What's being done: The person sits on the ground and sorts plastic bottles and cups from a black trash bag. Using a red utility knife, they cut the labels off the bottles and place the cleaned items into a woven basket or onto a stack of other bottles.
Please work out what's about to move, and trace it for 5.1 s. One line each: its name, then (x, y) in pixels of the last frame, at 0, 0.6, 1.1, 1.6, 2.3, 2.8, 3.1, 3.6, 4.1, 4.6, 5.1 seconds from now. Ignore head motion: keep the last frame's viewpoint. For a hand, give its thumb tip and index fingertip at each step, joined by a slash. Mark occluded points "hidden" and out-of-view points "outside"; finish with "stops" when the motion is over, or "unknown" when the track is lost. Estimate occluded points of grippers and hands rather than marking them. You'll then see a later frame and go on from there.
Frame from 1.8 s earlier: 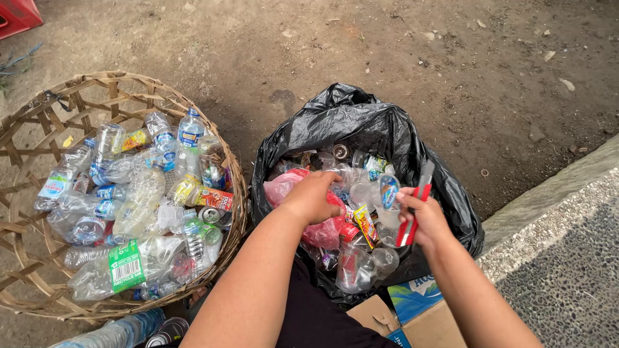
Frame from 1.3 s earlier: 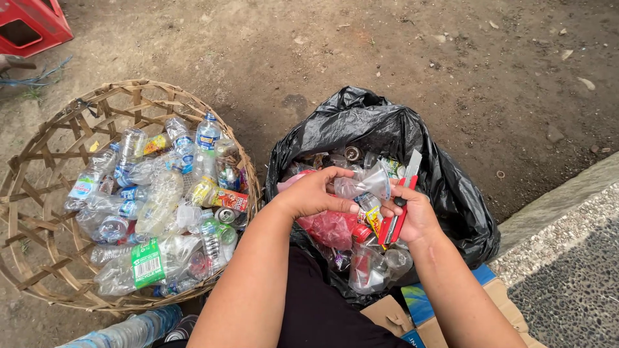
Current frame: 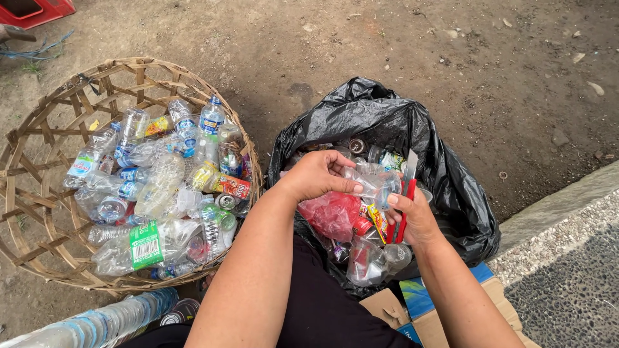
red utility knife: (403, 201) (402, 202) (404, 192) (381, 213) (402, 209) (402, 200) (398, 207) (397, 210) (391, 212) stops
clear plastic cup: (374, 185) (370, 184) (373, 186) (360, 221) (369, 181) (370, 170) (365, 164) (362, 168) stops
blue printed cup lid film: (394, 189) (383, 188) (374, 187) (354, 222) (378, 180) (377, 168) (371, 162) (367, 166) (368, 168) (366, 166) (364, 165)
left hand: (357, 192)/(351, 167) (352, 194)/(347, 169) (368, 222)/(379, 164) (339, 171)/(338, 154) (364, 219)/(367, 165) (373, 199)/(372, 147) (371, 190)/(361, 143) (368, 190)/(359, 148) (360, 193)/(370, 146) (353, 190)/(365, 147) (352, 191)/(362, 145)
right hand: (390, 199)/(390, 182) (383, 199)/(387, 184) (367, 199)/(386, 169) (358, 225)/(367, 216) (390, 190)/(393, 192) (390, 184)/(392, 187) (409, 185)/(390, 175) (391, 201)/(379, 175) (391, 202)/(380, 201) (387, 200)/(381, 209) (384, 201)/(381, 209)

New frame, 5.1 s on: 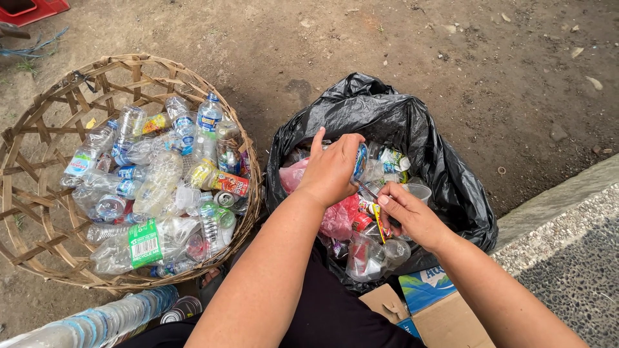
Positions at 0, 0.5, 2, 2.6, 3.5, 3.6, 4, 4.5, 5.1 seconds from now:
red utility knife: (389, 209) (392, 212) (388, 203) (387, 201) (391, 196) (391, 197) (395, 196) (390, 203) (397, 195)
clear plastic cup: (356, 162) (357, 161) (355, 167) (353, 168) (352, 173) (352, 174) (349, 176) (354, 175) (350, 181)
blue printed cup lid film: (361, 160) (363, 158) (359, 166) (357, 167) (357, 171) (357, 172) (354, 174) (359, 173) (355, 178)
left hand: (349, 187)/(359, 141) (356, 186)/(359, 140) (353, 192)/(356, 146) (354, 195)/(351, 149) (358, 202)/(351, 159) (359, 202)/(351, 159) (358, 205)/(348, 163) (358, 205)/(354, 160) (354, 212)/(353, 169)
right hand: (382, 197)/(378, 205) (387, 194)/(381, 202) (382, 199)/(381, 202) (378, 202)/(378, 199) (381, 200)/(382, 195) (380, 202)/(382, 195) (383, 201)/(383, 196) (381, 199)/(370, 175) (390, 208)/(389, 195)

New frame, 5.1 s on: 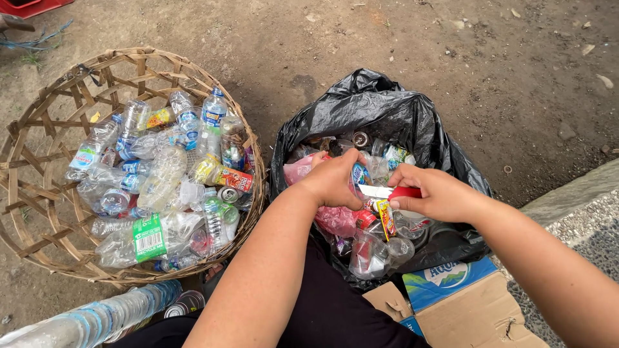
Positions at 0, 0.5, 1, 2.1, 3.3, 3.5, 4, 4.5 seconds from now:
red utility knife: (403, 193) (398, 182) (406, 176) (395, 197) (391, 196) (394, 198) (400, 205) (384, 203)
blue printed cup lid film: (361, 175) (368, 187) (367, 189) (375, 168) (384, 171) (387, 171) (386, 157) (384, 156)
left hand: (359, 210)/(359, 166) (351, 223)/(365, 183) (352, 212)/(364, 177) (365, 201)/(358, 163) (377, 195)/(360, 160) (360, 172)/(354, 159) (347, 171)/(343, 169) (354, 171)/(347, 167)
right hand: (395, 206)/(395, 192) (384, 200)/(389, 186) (402, 185)/(406, 182) (385, 194)/(372, 175) (384, 182)/(372, 165) (386, 184)/(373, 167) (391, 168)/(383, 150) (388, 165)/(387, 154)

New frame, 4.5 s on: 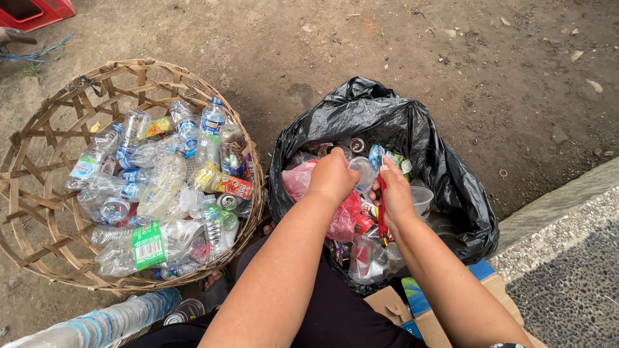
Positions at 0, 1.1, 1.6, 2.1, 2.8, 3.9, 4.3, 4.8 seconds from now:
red utility knife: (382, 205) (377, 204) (392, 209) (395, 215) (386, 204) (398, 205) (391, 206) (383, 210)
clear plastic cup: (360, 174) (355, 177) (345, 169) (345, 167) (350, 168) (364, 176) (364, 175) (357, 175)
blue printed cup lid film: (377, 157) (370, 160) (363, 191) (358, 219) stops
left hand: (351, 174)/(345, 170) (349, 171)/(346, 168) (331, 163)/(327, 161) (326, 163)/(324, 162) (328, 166)/(326, 166) (359, 189)/(347, 162) (354, 180)/(342, 161) (358, 189)/(350, 155)
right hand: (384, 167)/(384, 156) (370, 172)/(364, 177) (385, 185)/(391, 174) (381, 185)/(378, 183) (368, 193)/(371, 177) (378, 198)/(378, 184) (376, 193)/(373, 187) (368, 190)/(369, 181)

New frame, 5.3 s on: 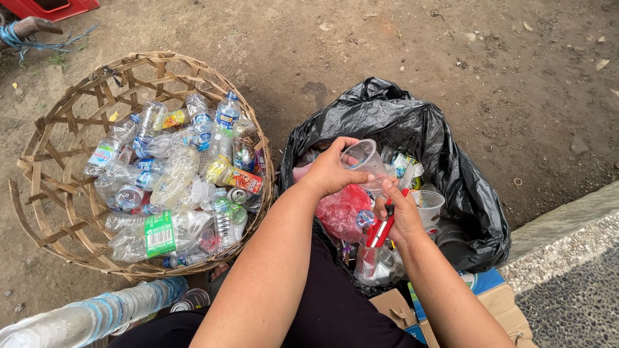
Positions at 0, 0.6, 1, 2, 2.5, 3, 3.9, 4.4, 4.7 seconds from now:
red utility knife: (390, 208) (382, 205) (355, 174) (157, 251) (167, 235) (130, 269) (144, 276) (167, 259) (161, 261)
clear plastic cup: (366, 162) (361, 143) (294, 164) (95, 262) outside outside outside outside outside
left hand: (371, 179)/(358, 147) (372, 173)/(354, 149) (297, 198)/(283, 165) (134, 284)/(115, 262) outside outside outside outside outside
right hand: (388, 184)/(385, 181) (383, 173)/(373, 173) (319, 160)/(328, 137) (114, 259)/(112, 235) (128, 231)/(124, 211) (92, 277)/(85, 255) (110, 288)/(103, 263) (135, 276)/(132, 254) (134, 272)/(136, 245)

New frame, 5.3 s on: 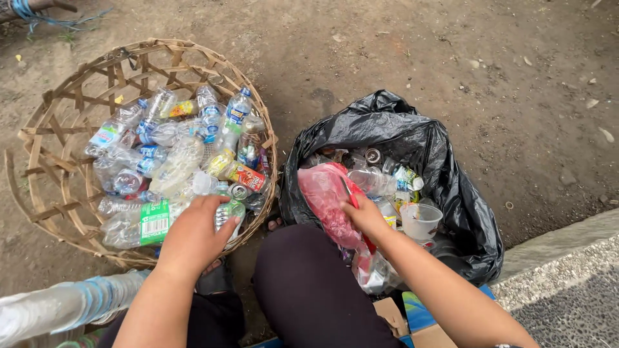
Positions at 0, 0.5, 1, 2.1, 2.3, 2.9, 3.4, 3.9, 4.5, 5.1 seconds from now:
red utility knife: (355, 205) (354, 188) (332, 224) (390, 124) (378, 126) (380, 149) (392, 152) (402, 155) (402, 162) (398, 160)
red plastic bag: (331, 200) (328, 199) (337, 213) stops
black trash bag: (393, 193) (393, 193) (393, 193) (376, 187) (369, 180) (372, 189) (377, 182) (384, 187) stops
left hand: (233, 221)/(227, 202) (236, 222)/(231, 199) (227, 233)/(220, 209) (230, 232)/(222, 209) (231, 231)/(225, 207) (232, 234)/(227, 210) (236, 230)/(230, 209) (242, 235)/(236, 212) (241, 242)/(232, 219) (261, 229)/(259, 207)
right hand: (340, 204)/(343, 208) (339, 190)/(346, 175) (319, 232)/(324, 223) (383, 110)/(386, 111) (364, 121)/(372, 122) (371, 155)/(363, 153) (407, 132)/(411, 134) (405, 164)/(403, 159) (406, 171)/(403, 168) (399, 169)/(399, 160)

